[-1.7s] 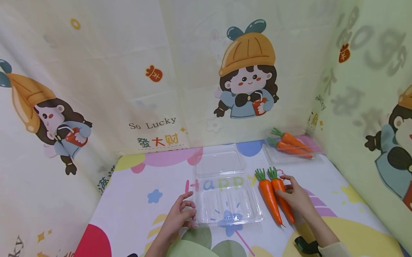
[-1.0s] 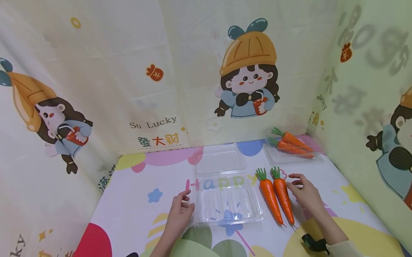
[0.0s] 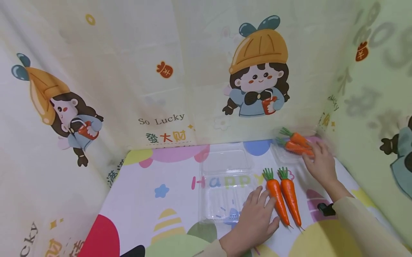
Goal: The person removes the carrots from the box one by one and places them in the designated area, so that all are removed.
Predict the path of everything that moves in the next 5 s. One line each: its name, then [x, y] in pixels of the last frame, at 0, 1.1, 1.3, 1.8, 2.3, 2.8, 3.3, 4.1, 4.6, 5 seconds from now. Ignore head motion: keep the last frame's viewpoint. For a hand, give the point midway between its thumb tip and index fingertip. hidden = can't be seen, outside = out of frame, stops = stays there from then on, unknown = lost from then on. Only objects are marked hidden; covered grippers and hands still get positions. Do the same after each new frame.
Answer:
clear plastic clamshell box: [230, 186] [219, 185] [215, 185] [206, 184] [193, 184] [184, 183] [175, 183] [168, 185] [164, 185] [164, 185]
clear plastic clamshell box: [299, 147] [291, 148] [287, 148] [277, 149] [265, 151] [254, 152] [244, 153] [231, 157] stops
orange toy carrot: [301, 141] [292, 142] [288, 142] [277, 144] [266, 145] [255, 146] [246, 148] [231, 153] stops
orange toy carrot: [297, 148] [287, 150] [283, 150] [272, 152] [262, 153] [252, 154] [242, 156] [227, 161] stops
left hand: [278, 210] [260, 209] [255, 209] [242, 208] [228, 204] [220, 201] [209, 201] [196, 201] [204, 182] [201, 173]
right hand: [308, 148] [292, 152] [289, 154] [276, 157] [264, 159] [254, 161] [245, 164] [228, 172] [236, 173] [254, 188]

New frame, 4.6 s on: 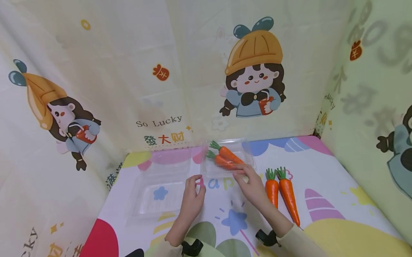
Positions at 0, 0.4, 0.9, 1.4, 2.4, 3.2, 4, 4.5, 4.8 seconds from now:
clear plastic clamshell box: [228, 158] [228, 157] [228, 157] [227, 164] [227, 180] [228, 183] stops
orange toy carrot: [230, 156] [230, 156] [230, 156] [230, 164] [231, 178] stops
orange toy carrot: [227, 163] [227, 163] [227, 163] [226, 172] [226, 187] stops
left hand: [202, 183] [199, 174] [201, 172] [200, 182] [198, 200] [198, 205] stops
right hand: [233, 174] [252, 189] [259, 188] [261, 182] [261, 195] [263, 204] [262, 200] stops

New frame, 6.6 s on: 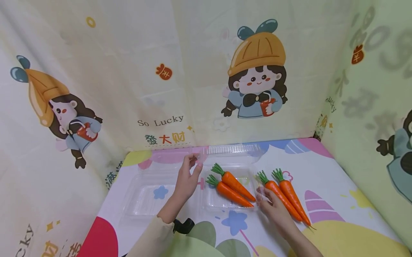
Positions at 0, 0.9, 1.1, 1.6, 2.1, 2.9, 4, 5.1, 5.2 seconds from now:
left hand: [199, 160] [201, 161] [202, 164] [203, 169] [201, 183] [201, 193] stops
right hand: [259, 195] [260, 200] [260, 200] [261, 199] [262, 191] [236, 189] [233, 186] [240, 179] [241, 179]

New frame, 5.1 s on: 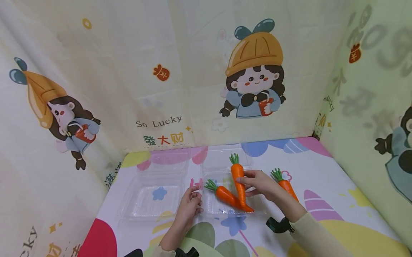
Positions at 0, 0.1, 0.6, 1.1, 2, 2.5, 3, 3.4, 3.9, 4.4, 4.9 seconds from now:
orange toy carrot: [239, 181] [240, 181] [248, 182] [260, 185] [293, 191] [304, 197] [299, 200] stops
right hand: [239, 179] [240, 179] [247, 180] [261, 183] [297, 188] [308, 193] [303, 196] [307, 189] [307, 184] [289, 179] [257, 186]

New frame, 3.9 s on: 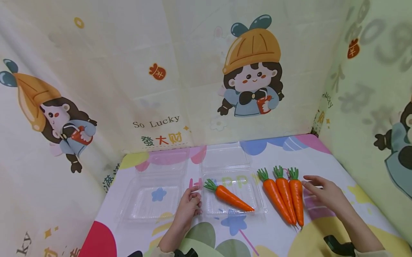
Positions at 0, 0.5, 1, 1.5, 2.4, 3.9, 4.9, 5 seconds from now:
orange toy carrot: [231, 198] [231, 198] [231, 198] [231, 198] [229, 197] [229, 187] [233, 185] [233, 185]
right hand: [306, 181] [288, 177] [256, 185] [234, 199] [227, 201] [227, 185] [233, 176] [234, 176]

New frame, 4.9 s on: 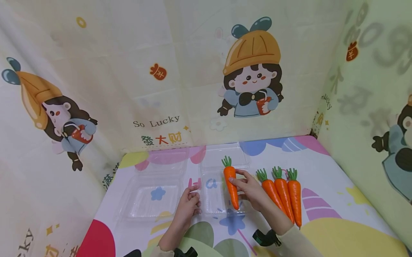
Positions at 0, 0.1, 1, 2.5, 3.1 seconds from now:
orange toy carrot: [232, 185] [232, 185] [245, 190] [284, 197] [304, 196]
right hand: [232, 176] [233, 176] [245, 182] [287, 186] [310, 186]

